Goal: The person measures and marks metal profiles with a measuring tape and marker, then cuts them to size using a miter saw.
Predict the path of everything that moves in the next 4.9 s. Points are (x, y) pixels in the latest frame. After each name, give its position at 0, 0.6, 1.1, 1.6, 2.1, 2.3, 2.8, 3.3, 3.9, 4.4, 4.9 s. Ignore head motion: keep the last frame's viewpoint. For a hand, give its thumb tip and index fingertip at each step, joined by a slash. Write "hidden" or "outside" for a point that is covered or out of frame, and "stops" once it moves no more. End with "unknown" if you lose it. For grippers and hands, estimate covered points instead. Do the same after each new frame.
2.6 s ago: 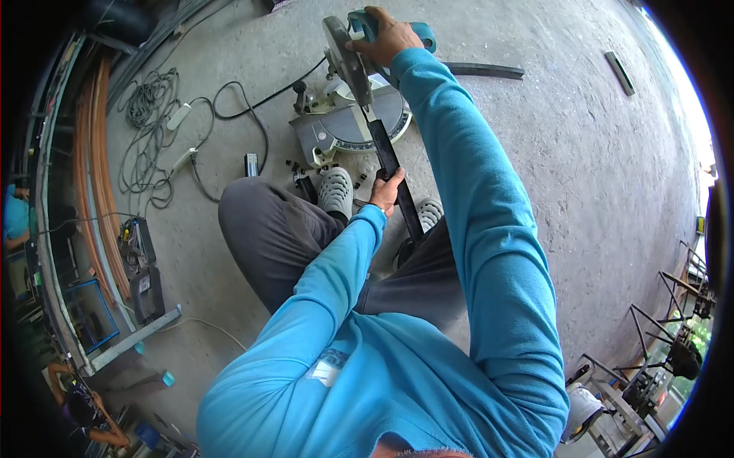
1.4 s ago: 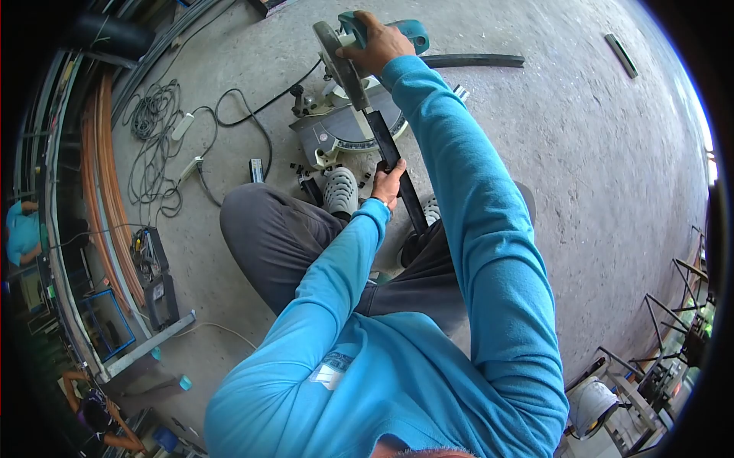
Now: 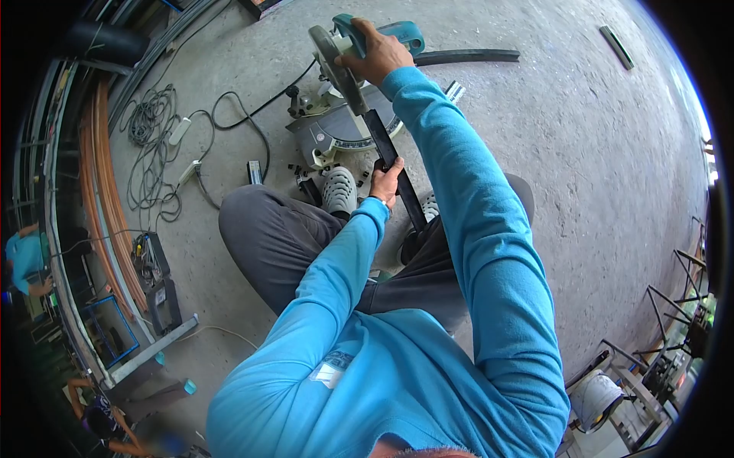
miter saw with teal handle: (346, 72) (347, 74) (348, 75) (349, 76) (349, 76) (346, 72) (338, 69) (333, 65) stops
long black aluminum profile with printed film: (395, 171) (395, 170) (395, 171) (396, 170) (396, 170) (396, 171) (377, 176) (363, 167) (350, 188) (346, 193) (270, 154)
left hand: (401, 158)/(398, 160) (400, 157)/(399, 162) (400, 157)/(397, 160) (400, 158)/(396, 160) (401, 158)/(397, 161) (402, 160)/(398, 162) (395, 180)/(369, 175) (371, 182)/(351, 176) (365, 181)/(341, 175) (361, 182)/(334, 179) (318, 155)/(281, 150)
right hand: (337, 60)/(355, 22) (340, 64)/(358, 25) (342, 67)/(360, 28) (344, 69)/(360, 29) (345, 69)/(361, 31) (341, 61)/(356, 22) (331, 51)/(351, 0) (373, 164)/(377, 98) (343, 213)/(342, 168) (338, 214)/(341, 179) (311, 233)/(353, 124)

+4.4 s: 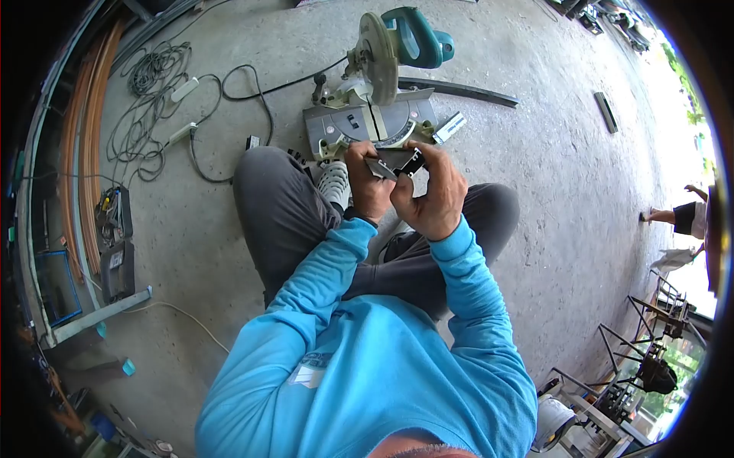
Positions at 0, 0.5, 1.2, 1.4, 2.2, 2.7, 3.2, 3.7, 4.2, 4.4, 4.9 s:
miter saw with teal handle: (381, 63) (381, 63) (381, 63) (381, 63) (381, 63) (381, 63) (381, 63) (374, 63) (372, 75) stops
long black aluminum profile with printed film: (393, 165) (344, 108) (507, 112) (511, 117) (474, 155) (378, 163) (325, 119) stops
left hand: (393, 165)/(374, 155) (391, 122)/(354, 109) (345, 133)/(354, 125) (349, 128)/(355, 123) (301, 168)/(291, 167) (355, 169)/(363, 148) (317, 128)/(300, 116) (323, 122)/(309, 111) stops
right hand: (399, 173)/(413, 145) (393, 175)/(448, 103) (481, 135)/(482, 131) (487, 134)/(496, 125) (484, 148)/(457, 143) (383, 155)/(358, 150) (435, 23)/(460, 11) (425, 24)/(418, 47) (430, 63)/(415, 86) (429, 66)/(415, 89) (429, 75)/(416, 96)

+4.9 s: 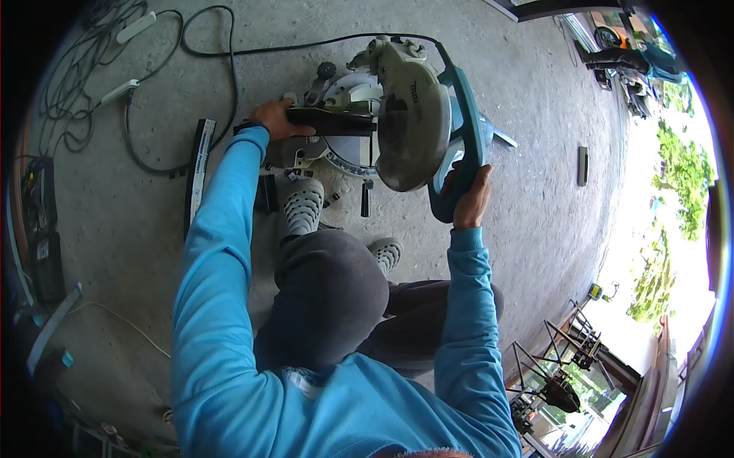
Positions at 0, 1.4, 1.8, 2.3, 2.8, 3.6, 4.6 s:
miter saw with teal handle: (411, 118) (410, 119) (410, 118) (410, 118) (410, 118) (443, 117) (443, 117)
long black aluminum profile with printed film: (319, 121) (318, 122) (318, 122) (318, 121) (317, 121) (285, 184) (572, 364)
right hand: (493, 167)/(454, 166) (489, 170)/(453, 168) (488, 170)/(453, 169) (487, 171)/(451, 170) (487, 172)/(451, 170) (531, 170)/(540, 158) (593, 393)/(622, 347)

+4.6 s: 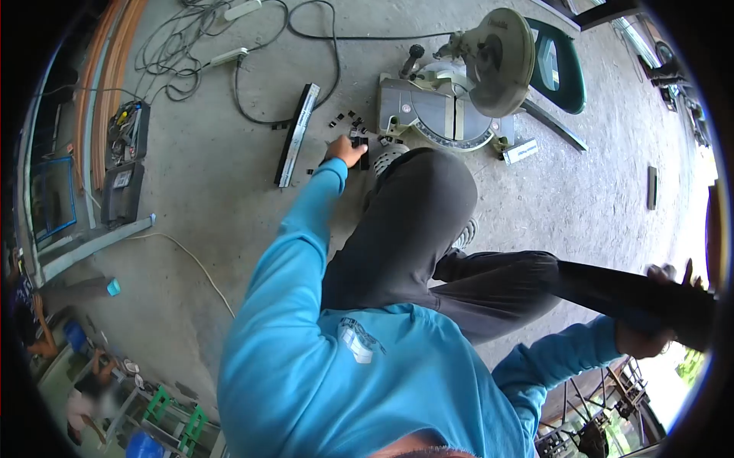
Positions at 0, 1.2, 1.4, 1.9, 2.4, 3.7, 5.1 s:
long black aluminum profile with printed film: (637, 300) (496, 260) (493, 259) (484, 250) (478, 234) (617, 316) (521, 295)
short black aluminum profile piece: (360, 151) (413, 193) (408, 202) (405, 198) (408, 175) hidden (542, 342)
left hand: (365, 147)/(348, 144) (419, 256)/(429, 249) (416, 251)/(429, 252) (426, 252)/(445, 229) (444, 242)/(454, 189) (570, 345)/(591, 293) (484, 284)/(536, 280)
right hand: (660, 338)/(683, 275) (494, 287)/(506, 247) (494, 287)/(506, 245) (488, 275)/(503, 231) (471, 260)/(494, 214) (606, 331)/(647, 303) (546, 340)/(568, 321)

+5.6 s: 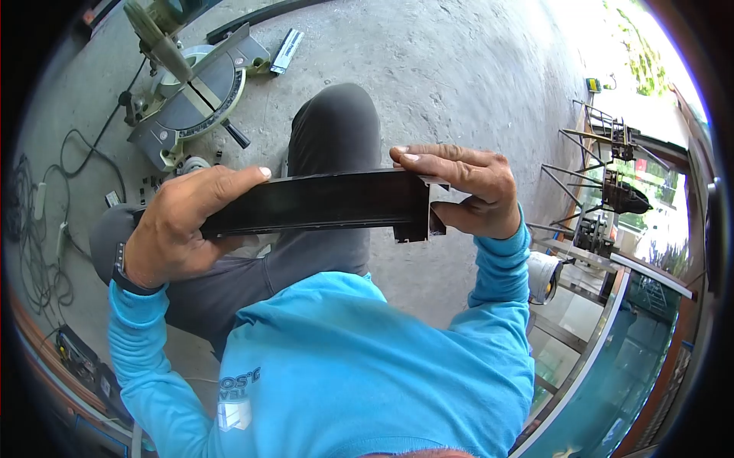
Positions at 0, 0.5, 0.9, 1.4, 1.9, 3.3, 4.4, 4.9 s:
long black aluminum profile with printed film: (298, 203) (275, 180) (297, 126) (282, 164) (239, 157) (228, 165) (274, 104) (94, 180)
short black aluminum profile piece: (422, 211) (393, 146) (401, 95) (379, 80) (348, 85) (350, 90) (420, 63) (176, 154)
dark marker pen: hidden hidden (145, 231) (101, 225) (30, 212) (330, 145) (197, 77) (81, 186)
left hand: (241, 236)/(269, 173) (233, 225)/(229, 146) (101, 214)/(104, 219) (160, 210)/(154, 218) (41, 232)/(34, 216) (356, 148)/(352, 147) (227, 153)/(213, 105) (108, 210)/(86, 208)
right hand: (419, 209)/(406, 160) (412, 180)/(410, 111) (427, 102)/(415, 76) (414, 95)/(394, 70) (360, 98)/(340, 78) (352, 100)/(340, 93) (434, 61)/(420, 43) (179, 170)/(183, 153)

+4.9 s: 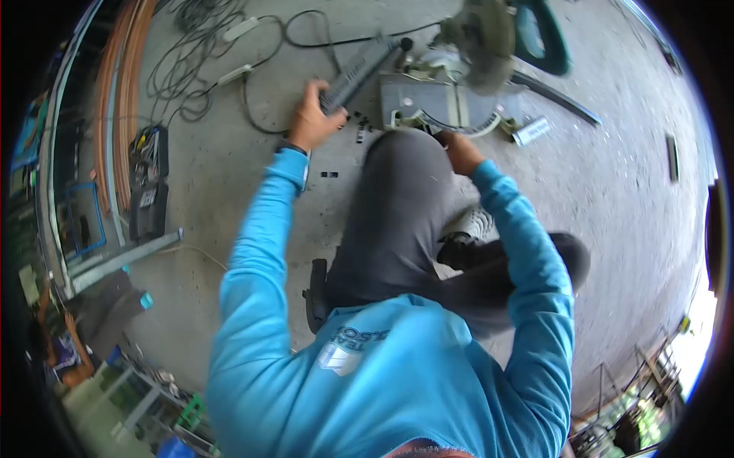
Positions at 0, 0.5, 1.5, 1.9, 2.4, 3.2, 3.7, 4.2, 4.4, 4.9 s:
miter saw with teal handle: (482, 48) (482, 48) (482, 48) (488, 40) (484, 48) (485, 73) stops
long black aluminum profile with printed film: (353, 78) (358, 146) (397, 94) (402, 90) (411, 89) stops
short black aluminum profile piece: (438, 139) (408, 145) (357, 158) stops
left hand: (341, 110)/(324, 87) (360, 165)/(342, 142) (390, 98)/(378, 89) (394, 93)/(375, 79) (402, 94)/(383, 78) stops
right hand: (424, 149)/(431, 139) (396, 153)/(409, 147) (541, 5)/outside outside/(535, 16) (525, 12)/(534, 30) (553, 80)/(521, 88) (547, 79)/(521, 93) (543, 89)/(519, 101) stops

